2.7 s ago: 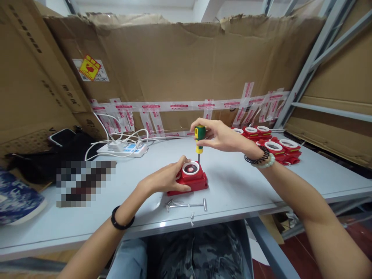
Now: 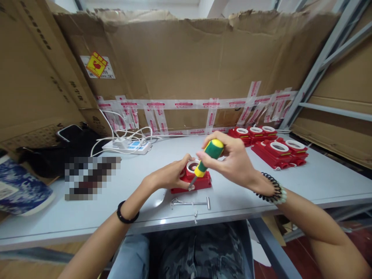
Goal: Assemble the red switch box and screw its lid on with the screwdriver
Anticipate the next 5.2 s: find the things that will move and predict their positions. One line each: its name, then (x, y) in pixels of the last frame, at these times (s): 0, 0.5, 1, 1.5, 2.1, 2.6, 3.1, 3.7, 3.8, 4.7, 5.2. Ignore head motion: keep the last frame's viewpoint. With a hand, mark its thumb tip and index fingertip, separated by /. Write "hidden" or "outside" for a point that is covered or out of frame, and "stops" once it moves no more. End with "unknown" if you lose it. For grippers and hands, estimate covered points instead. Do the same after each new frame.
green and yellow screwdriver: (206, 161) (231, 150) (230, 151) (230, 151) (228, 152) (226, 152) (213, 150) (210, 152) (210, 151) (215, 154) (213, 151)
small silver screw: (190, 189) (209, 175) (208, 176) stops
right hand: (198, 156)/(204, 150) (225, 140)/(231, 138) (225, 139)/(232, 138) (224, 141)/(231, 139) (222, 144)/(228, 141) (219, 145)/(225, 142) (210, 143)/(204, 132) (200, 145)/(205, 137) (205, 144)/(201, 134) (205, 144)/(203, 140) (204, 144)/(205, 135)

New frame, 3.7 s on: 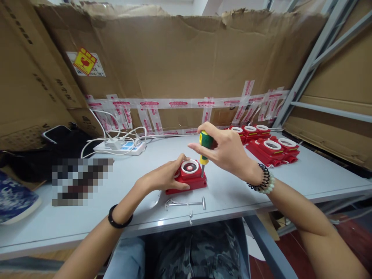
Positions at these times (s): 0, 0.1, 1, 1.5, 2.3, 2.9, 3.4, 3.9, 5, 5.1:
right hand: (194, 144)/(199, 137) (198, 144)/(195, 133) (199, 144)/(197, 140) (198, 143)/(199, 134) (200, 147)/(196, 136) (202, 149)/(193, 137) (202, 156)/(192, 147) (203, 152)/(192, 137) (196, 142)/(202, 138) (194, 141)/(201, 138)

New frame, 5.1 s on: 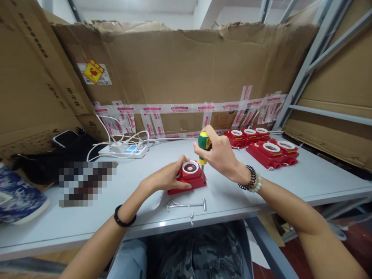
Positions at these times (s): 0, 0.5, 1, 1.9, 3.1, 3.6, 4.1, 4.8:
green and yellow screwdriver: (203, 152) (212, 141) (211, 147) (198, 162) (184, 168) (193, 162) (199, 155) (209, 138)
red switch box with white ring: (188, 177) (181, 162) (183, 167) (181, 172) (178, 174) (182, 173) stops
small silver screw: (171, 202) (171, 202) (171, 202) (171, 202) (173, 197) (178, 191) (182, 184) (193, 161)
left hand: (192, 187)/(189, 168) (191, 161)/(178, 149) (171, 169)/(178, 152) (184, 180)/(186, 157) (187, 176)/(188, 167) (192, 180)/(188, 166) (192, 180)/(191, 163) (194, 180)/(193, 162)
right hand: (194, 144)/(201, 141) (205, 131)/(212, 130) (205, 139)/(211, 135) (193, 153)/(200, 147) (177, 165)/(183, 156) (186, 156)/(192, 149) (193, 145)/(201, 140) (206, 129)/(212, 127)

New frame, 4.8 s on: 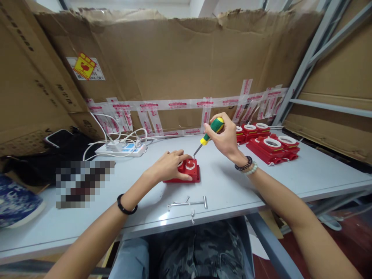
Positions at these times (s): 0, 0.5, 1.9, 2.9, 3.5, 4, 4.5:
green and yellow screwdriver: (209, 134) (209, 135) (205, 135) (197, 137) stops
right hand: (206, 125)/(212, 123) (206, 125)/(211, 124) (201, 124)/(205, 124) (188, 127)/(194, 124) (185, 132)/(187, 128) (189, 129)/(192, 123) (191, 134)/(190, 126)

